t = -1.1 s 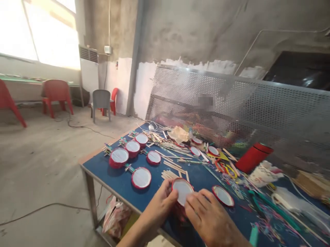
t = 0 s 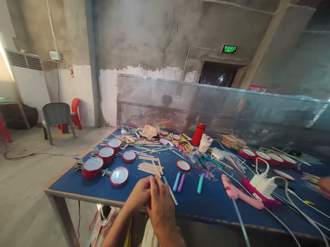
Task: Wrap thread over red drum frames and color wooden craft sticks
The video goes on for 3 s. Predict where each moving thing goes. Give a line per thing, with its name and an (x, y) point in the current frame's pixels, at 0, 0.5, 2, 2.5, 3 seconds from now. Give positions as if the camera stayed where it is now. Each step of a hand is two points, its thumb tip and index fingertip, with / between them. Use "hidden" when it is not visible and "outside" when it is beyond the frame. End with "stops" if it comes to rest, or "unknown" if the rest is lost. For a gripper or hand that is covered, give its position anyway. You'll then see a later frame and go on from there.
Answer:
small red-rimmed drum frame: (151, 196) (155, 200) (159, 194) (157, 194) (162, 201)
thin pale elastic thread: hidden hidden (196, 164) (161, 180) (160, 180)
left hand: (159, 186)/(158, 190) (163, 184)/(162, 190) (160, 180)/(158, 182) (158, 179)/(155, 187) (162, 184)/(158, 187)
right hand: (152, 196)/(150, 176) (146, 207)/(154, 181) (193, 160)/(197, 165) unknown

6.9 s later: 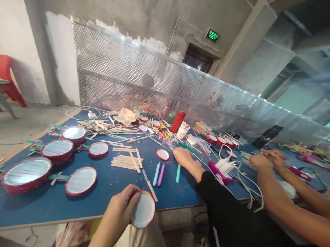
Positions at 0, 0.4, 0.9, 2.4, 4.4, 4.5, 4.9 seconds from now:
small red-rimmed drum frame: (142, 209) (141, 216) (141, 223) (138, 222) (135, 203) (136, 205) (137, 211)
thin red elastic thread: (174, 152) (165, 165) (143, 194) (141, 211) (132, 205) (133, 208) (134, 217)
left hand: (139, 192)/(140, 200) (141, 195)/(141, 204) (141, 196)/(143, 203) (137, 194)/(138, 203) (131, 185)/(132, 188) (134, 187)/(133, 191) (139, 189)/(140, 191)
right hand: (171, 153)/(173, 148) (166, 163)/(166, 168) (145, 194)/(146, 200) (152, 205)/(149, 215) (163, 241)/outside (171, 230)/(173, 240) (183, 162)/(185, 159)

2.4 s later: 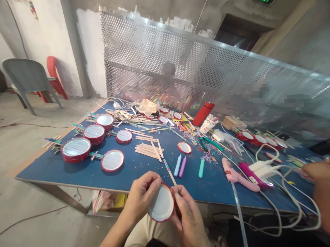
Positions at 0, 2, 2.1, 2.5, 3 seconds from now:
small red-rimmed drum frame: (161, 202) (157, 186) (159, 188) (160, 193) (159, 197)
thin red elastic thread: (163, 193) (155, 187) (156, 189) (157, 197) (156, 199)
left hand: (160, 178)/(160, 186) (154, 169)/(154, 172) (157, 171)/(155, 175) (161, 174)/(161, 176) (160, 176)/(160, 184)
right hand: (174, 191)/(170, 199) (185, 224)/(186, 232) (193, 217)/(193, 225) (207, 156)/(209, 153) (205, 151)/(207, 155)

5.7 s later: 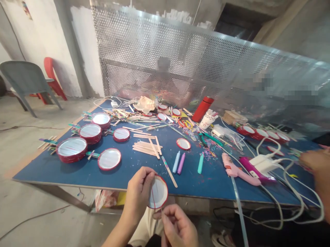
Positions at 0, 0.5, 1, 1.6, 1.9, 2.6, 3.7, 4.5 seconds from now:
small red-rimmed drum frame: (157, 192) (156, 192) (157, 189) (155, 193) (153, 198) (151, 208) (156, 198) (157, 194)
thin red elastic thread: (153, 195) (153, 196) (152, 198) (150, 201) (150, 202) (146, 213) (153, 202) (154, 198)
thin colored elastic thread: hidden hidden hidden (206, 155) (196, 161) (160, 184) (164, 200) (162, 198)
left hand: (152, 172)/(155, 178) (151, 172)/(153, 178) (156, 172)/(154, 175) (159, 176)/(158, 179) (158, 177)/(156, 183) (158, 182)/(157, 192) (155, 175)/(154, 183) (154, 173)/(153, 180)

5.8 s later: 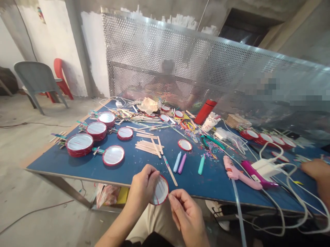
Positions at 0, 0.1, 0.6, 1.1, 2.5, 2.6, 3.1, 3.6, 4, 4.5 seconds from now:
small red-rimmed drum frame: (158, 189) (158, 189) (158, 189) (159, 190) (184, 172) (185, 171) (165, 181) (161, 179) stops
left hand: (157, 170)/(156, 178) (157, 171)/(157, 178) (156, 170)/(155, 177) (158, 172)/(157, 180) (174, 219)/(180, 189) (175, 210)/(178, 191) (166, 180)/(164, 174) (157, 170)/(159, 172) (154, 168)/(158, 172) (154, 167)/(158, 172)
right hand: (170, 193)/(168, 203) (170, 194)/(168, 203) (174, 192)/(170, 196) (152, 199)/(162, 172) (179, 177)/(185, 159) (179, 175)/(187, 158) (162, 188)/(169, 164) (171, 184)/(167, 183) (170, 189)/(167, 195) (175, 188)/(173, 188)

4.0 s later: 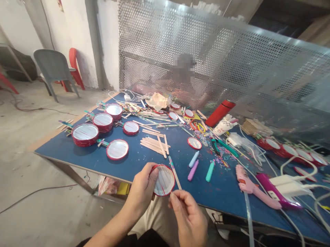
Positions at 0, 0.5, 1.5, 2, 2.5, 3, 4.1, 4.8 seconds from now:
small red-rimmed drum frame: (163, 180) (163, 179) (164, 182) (165, 183) (166, 190) (202, 184) (184, 181) (178, 183)
left hand: (158, 168)/(162, 172) (158, 167)/(162, 172) (159, 169)/(162, 173) (162, 172)/(165, 175) (167, 179)/(167, 180) (177, 215)/(184, 191) (163, 187)/(168, 184) (164, 185)/(172, 188)
right hand: (173, 193)/(170, 198) (180, 192)/(176, 191) (174, 188)/(171, 196) (168, 197)/(172, 180) (165, 200)/(169, 172) (193, 187)/(203, 170) (182, 189)/(184, 167) (179, 194)/(178, 172)

